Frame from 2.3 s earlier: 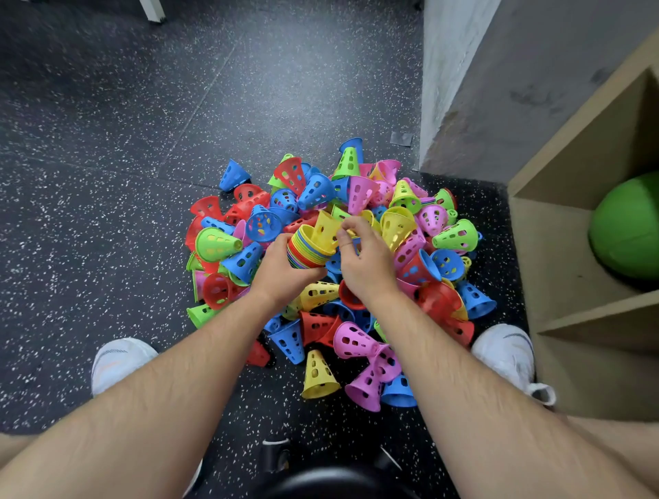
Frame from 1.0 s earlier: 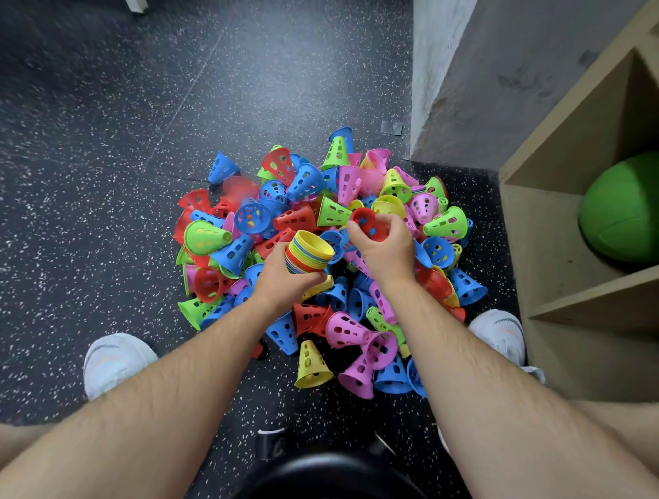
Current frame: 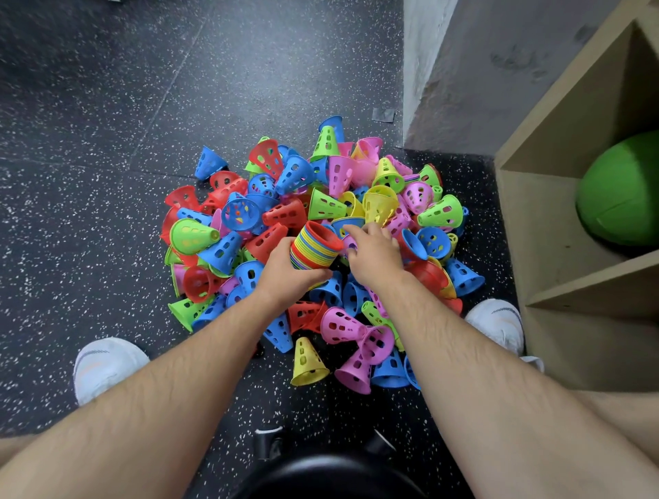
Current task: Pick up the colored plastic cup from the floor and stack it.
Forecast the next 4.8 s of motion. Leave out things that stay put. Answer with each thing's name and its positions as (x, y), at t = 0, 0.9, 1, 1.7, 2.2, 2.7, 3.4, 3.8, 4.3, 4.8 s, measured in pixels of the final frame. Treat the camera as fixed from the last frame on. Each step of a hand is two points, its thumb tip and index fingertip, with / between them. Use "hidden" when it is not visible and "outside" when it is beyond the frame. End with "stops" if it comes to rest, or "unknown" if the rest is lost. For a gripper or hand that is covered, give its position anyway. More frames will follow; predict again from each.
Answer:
stack of multicolored cups: (314, 248) (296, 247) (296, 247) (297, 229) (291, 227) (302, 227) (308, 244) (303, 242) (300, 235) (309, 234)
red perforated cup: (322, 238) (301, 238) (302, 237) hidden hidden hidden hidden hidden hidden hidden
pink perforated cup: (351, 243) (331, 207) (328, 204) (305, 216) (296, 214) (310, 213) hidden hidden hidden hidden
green perforated cup: (326, 207) (326, 207) (326, 207) (318, 199) (315, 206) (328, 184) (316, 231) (310, 230) (306, 221) hidden
blue perforated cup: hidden hidden hidden hidden hidden hidden (339, 224) (338, 229) (318, 198) (315, 219)
left hand: (329, 274)/(308, 250) (314, 272)/(288, 246) (314, 272)/(288, 246) (317, 252)/(294, 233) (309, 248)/(287, 229) (322, 251)/(298, 234) (323, 270)/(302, 248) (319, 268)/(297, 246) (321, 259)/(297, 239) (325, 259)/(303, 241)
right hand: (353, 247)/(347, 224) (351, 191)/(343, 193) (344, 187)/(338, 191) (329, 199)/(321, 183) (321, 214)/(309, 196) (323, 180)/(337, 166) (346, 228)/(340, 197) (342, 218)/(339, 217) (335, 187)/(331, 186) (353, 227)/(353, 215)

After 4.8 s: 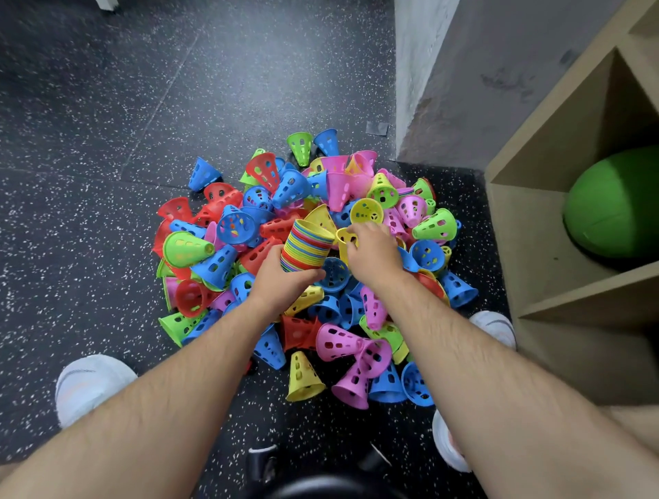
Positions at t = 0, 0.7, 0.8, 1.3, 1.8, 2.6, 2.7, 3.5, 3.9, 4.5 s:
stack of multicolored cups: (306, 248) (304, 254) (301, 253) (283, 256) (283, 258) (210, 259) (175, 263) (142, 295) (161, 282) (151, 299)
yellow perforated cup: (347, 244) (321, 219) (310, 224) (290, 240) (291, 241) hidden hidden hidden hidden hidden
blue perforated cup: (333, 275) (333, 275) (333, 275) (327, 276) (337, 231) (215, 236) (177, 239) hidden hidden hidden
blue perforated cup: (237, 227) (237, 227) (237, 227) (237, 227) (237, 227) (237, 227) (230, 227) (158, 272) (174, 259) hidden
green perforated cup: (186, 249) (186, 249) (186, 249) (186, 249) (186, 249) (186, 249) (184, 248) (167, 236) (172, 231) (158, 276)
left hand: (322, 273)/(300, 255) (321, 279)/(298, 260) (319, 278)/(296, 260) (297, 285)/(277, 266) (300, 285)/(276, 263) (233, 292)/(206, 273) (208, 295)/(175, 279) (171, 320)/(139, 310) (186, 309)/(159, 294) (181, 324)/(148, 315)
right hand: (350, 240)/(349, 228) (336, 211)/(333, 219) (319, 223)/(315, 231) (341, 260)/(330, 267) (318, 233)/(342, 225) (239, 206)/(238, 217) (231, 212)/(229, 210) (164, 249)/(158, 218) (162, 233)/(179, 198) (199, 269)/(184, 251)

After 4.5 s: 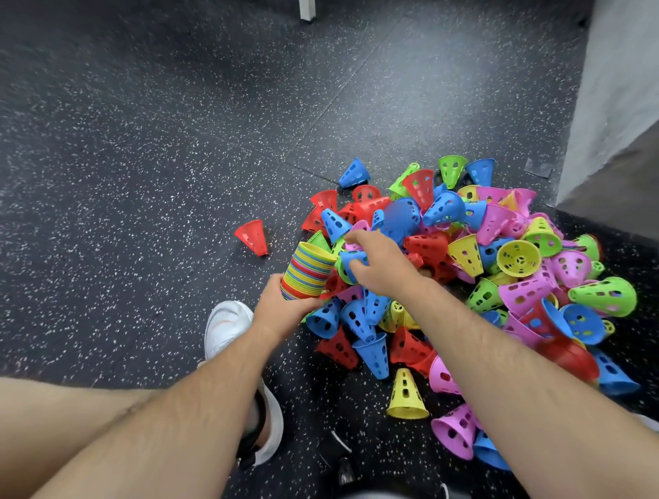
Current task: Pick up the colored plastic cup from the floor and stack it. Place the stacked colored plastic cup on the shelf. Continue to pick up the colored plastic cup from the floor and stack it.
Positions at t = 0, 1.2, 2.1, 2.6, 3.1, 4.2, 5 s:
stack of multicolored cups: (307, 273) (329, 260) hidden hidden hidden hidden hidden
blue perforated cup: (353, 265) (338, 239) hidden hidden hidden hidden hidden
red perforated cup: (252, 237) (252, 237) (252, 237) (252, 237) (252, 237) (252, 237) (247, 270)
left hand: (327, 303)/(297, 285) (345, 296)/(323, 273) unknown

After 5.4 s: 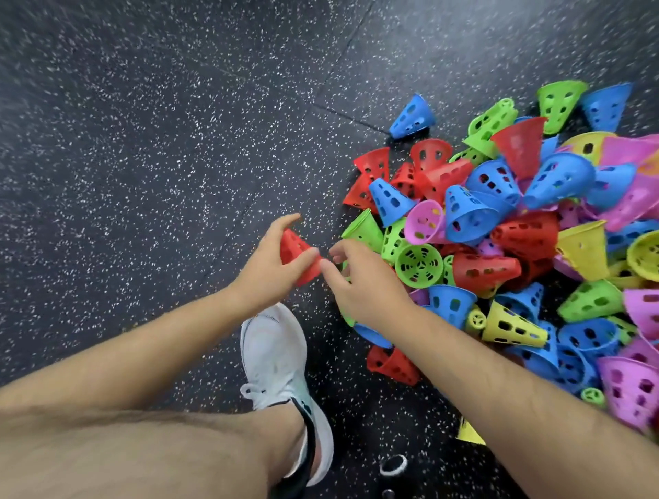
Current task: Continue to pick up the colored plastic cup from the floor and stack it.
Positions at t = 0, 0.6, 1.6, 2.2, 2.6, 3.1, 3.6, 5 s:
red perforated cup: (300, 256) (322, 286) (309, 282) (329, 300) (327, 315) (335, 312) hidden hidden
green perforated cup: (348, 314) (348, 314) (357, 283) (332, 281) (334, 299) (343, 292) hidden hidden
red perforated cup: (377, 281) (377, 281) (377, 281) (377, 281) (367, 292) (378, 262) (375, 273) (355, 305)
blue perforated cup: (372, 334) (372, 334) (372, 334) (372, 334) (372, 334) (372, 334) (372, 334) (406, 290)
left hand: (315, 248)/(302, 217) (348, 297)/(330, 257) (330, 299)/(305, 260) (354, 304)/(325, 251) (349, 320)/(329, 274) (350, 315)/(340, 267) (379, 308)/(367, 257) (368, 337)/(354, 287)
right hand: (321, 261)/(328, 255) (335, 272)/(335, 258) (377, 284)/(372, 280) (359, 291)/(349, 271) (380, 304)/(373, 287) (359, 281)/(391, 235) (369, 292)/(384, 251) (395, 311)/(429, 276)

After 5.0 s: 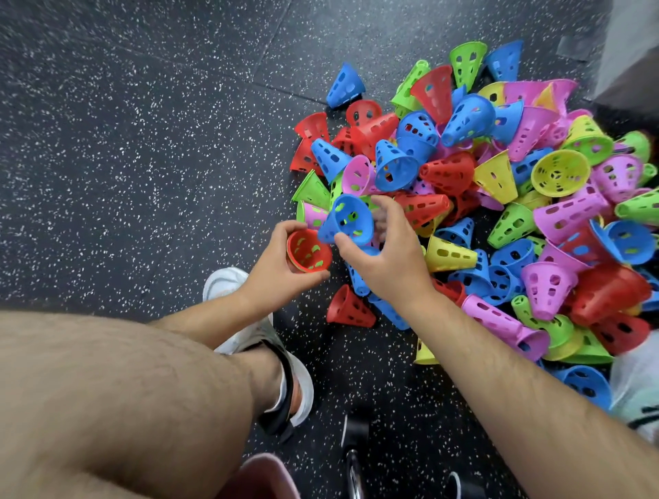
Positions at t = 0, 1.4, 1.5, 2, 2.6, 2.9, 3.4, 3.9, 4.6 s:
blue perforated cup: (347, 221) (319, 267) (315, 265) (307, 261) hidden hidden hidden hidden hidden
blue perforated cup: (359, 278) (356, 268) (358, 259) (329, 254) (323, 280) (315, 289) (310, 285) (318, 272) hidden
red perforated cup: (350, 309) (350, 309) (350, 309) (350, 309) (350, 309) (343, 328) (345, 312) (355, 250) (357, 271)
left hand: (323, 278)/(305, 235) (337, 291)/(319, 247) (332, 289)/(314, 246) (337, 286)/(320, 244) (336, 307)/(322, 261) (323, 316)/(314, 268) (323, 309)/(310, 264) (330, 299)/(317, 255) (372, 306)/(365, 256)
right hand: (338, 239)/(366, 207) (339, 289)/(366, 255) (339, 279)/(365, 243) (327, 278)/(338, 242) (340, 309)/(346, 272) (339, 349)/(334, 310) (346, 329)/(351, 313) (352, 270)/(367, 261) (386, 286)/(401, 253)

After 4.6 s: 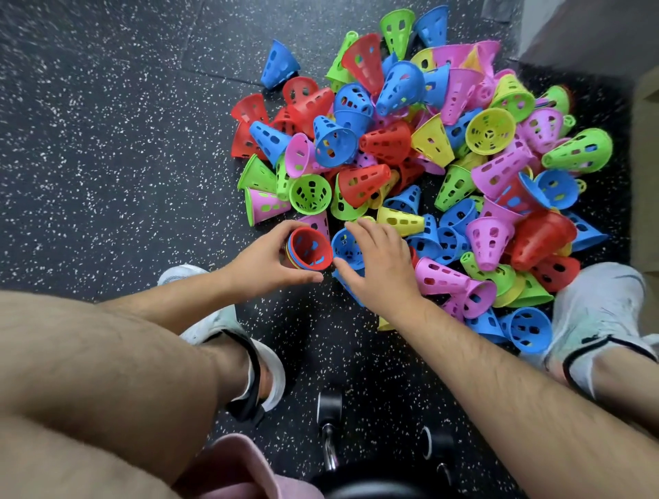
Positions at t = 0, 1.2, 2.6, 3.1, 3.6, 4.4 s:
blue perforated cup: (349, 249) (313, 249) (295, 231) (270, 228) (290, 214) hidden
green perforated cup: (310, 194) (310, 194) (310, 194) (307, 189) (313, 173) (296, 216)
left hand: (324, 279)/(314, 232) (325, 274)/(318, 234) (315, 256)/(297, 225) (293, 254)/(271, 224) (308, 244)/(289, 209) (314, 242)/(294, 208)
right hand: (338, 259)/(350, 225) (303, 260)/(314, 216) (316, 206)/(311, 204) (318, 215)/(317, 214) (331, 183)/(328, 178) (323, 212)/(316, 192)

